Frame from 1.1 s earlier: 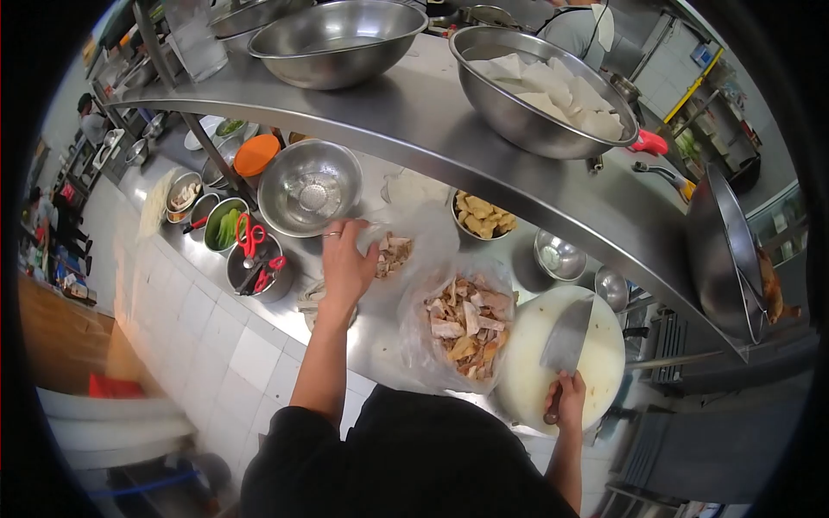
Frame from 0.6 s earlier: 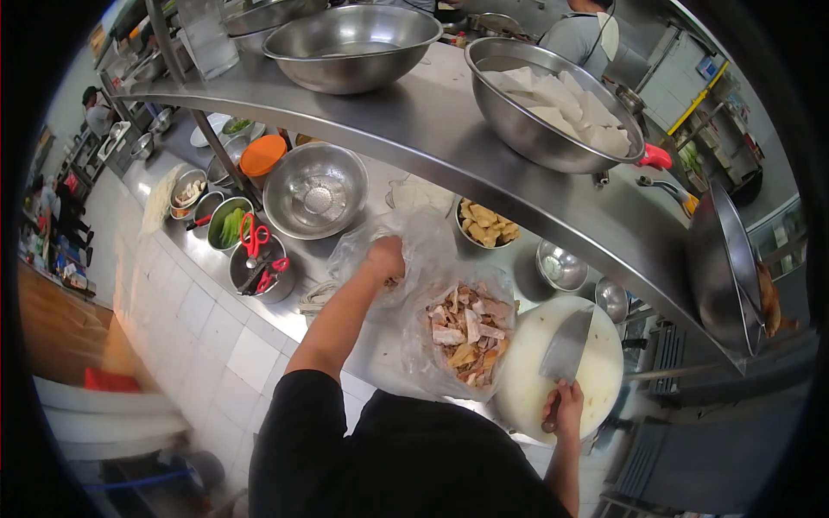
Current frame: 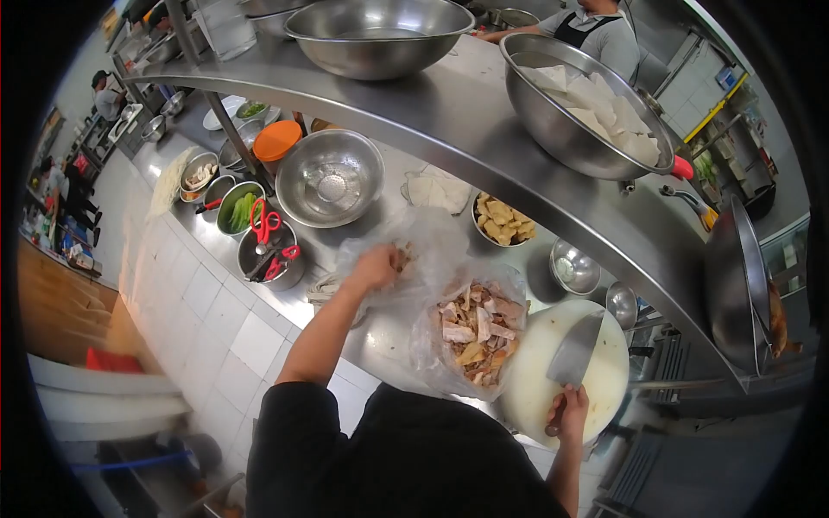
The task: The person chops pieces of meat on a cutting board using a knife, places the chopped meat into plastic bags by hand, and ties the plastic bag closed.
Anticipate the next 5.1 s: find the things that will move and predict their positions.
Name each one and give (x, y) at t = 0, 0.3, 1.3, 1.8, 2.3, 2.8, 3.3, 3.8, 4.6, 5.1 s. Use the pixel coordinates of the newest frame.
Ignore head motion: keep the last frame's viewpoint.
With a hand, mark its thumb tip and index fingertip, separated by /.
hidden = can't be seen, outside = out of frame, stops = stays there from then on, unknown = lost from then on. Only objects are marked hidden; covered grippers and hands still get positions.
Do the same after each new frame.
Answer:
cleaver with wooden handle: (571, 360) (571, 361) (571, 360) (572, 362) (605, 372) (596, 379) stops
clear plastic bag with meat scraps: (407, 256) (400, 253) (401, 256) (379, 254) (379, 254) (393, 247) (615, 401) (720, 466) hidden hidden
left hand: (392, 272)/(395, 265) (384, 261)/(387, 253) (394, 252)/(394, 248) (485, 287)/(490, 273) (505, 315)/(513, 282) (373, 260)/(353, 248) (599, 462)/(608, 447) (571, 418)/(595, 392) (445, 381)/(446, 382) (393, 352)/(403, 362)
right hand: (569, 384)/(565, 389) (569, 384)/(565, 389) (569, 384)/(565, 389) (566, 386)/(565, 387) (589, 418)/(605, 401) (554, 406)/(571, 383) (555, 442)/(599, 400) (718, 459)/(723, 461) (528, 287)/(537, 276) (560, 270)/(553, 279)

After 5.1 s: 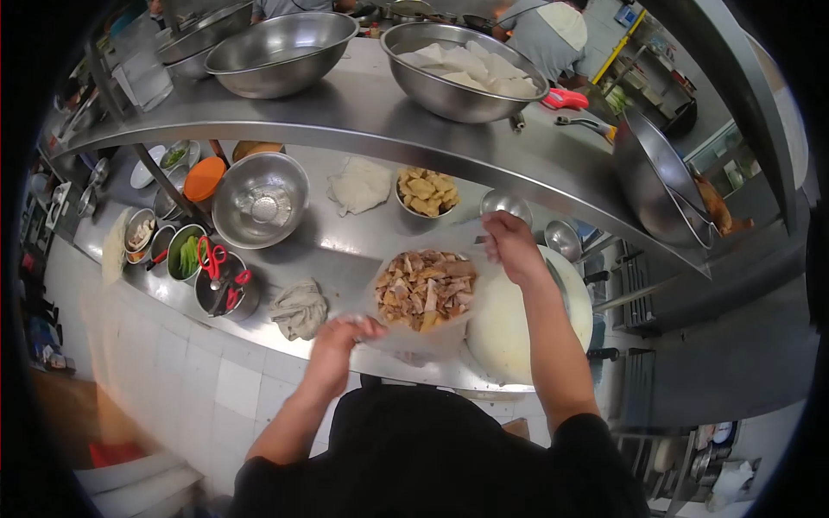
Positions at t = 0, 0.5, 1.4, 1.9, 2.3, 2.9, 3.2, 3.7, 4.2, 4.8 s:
clear plastic bag full of chopped meat: (425, 295) (419, 334) (409, 367) (412, 350) (411, 351) (402, 329) (406, 322) (409, 322) (414, 315) (420, 322)
left hand: (357, 329)/(369, 335) (437, 202)/(419, 225) (414, 312)/(417, 313) (408, 325)/(395, 325) (417, 316)/(404, 307) (364, 323)/(352, 326) (360, 317)/(352, 321) (394, 317)/(389, 303) (388, 309)/(383, 311) (411, 311)/(408, 309)
right hand: (485, 216)/(482, 226) (466, 298)/(463, 308) (452, 326)/(451, 325) (408, 289)/(407, 291) (441, 303)/(445, 302) (484, 284)/(482, 282) (485, 283)/(484, 280) (426, 315)/(426, 291) (437, 315)/(439, 317) (409, 294)/(403, 294)

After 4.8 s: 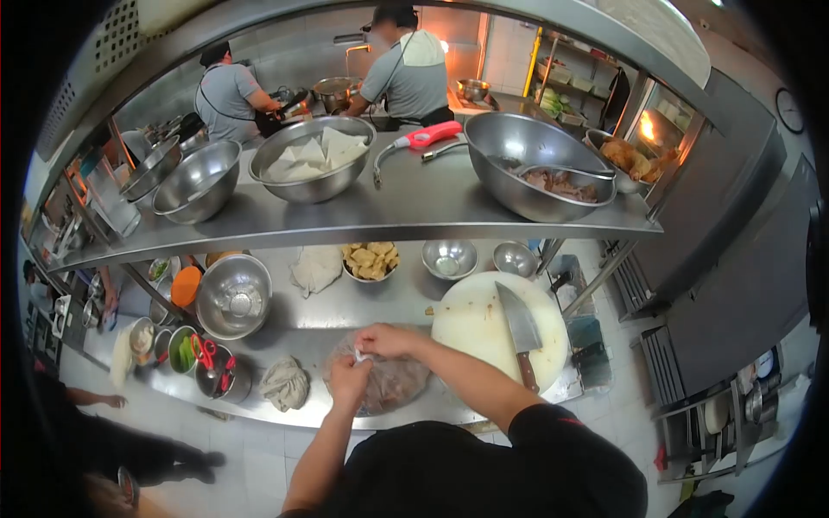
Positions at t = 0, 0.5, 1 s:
right hand: (362, 349)/(358, 350) (375, 353)/(369, 344) (383, 350)/(380, 342)

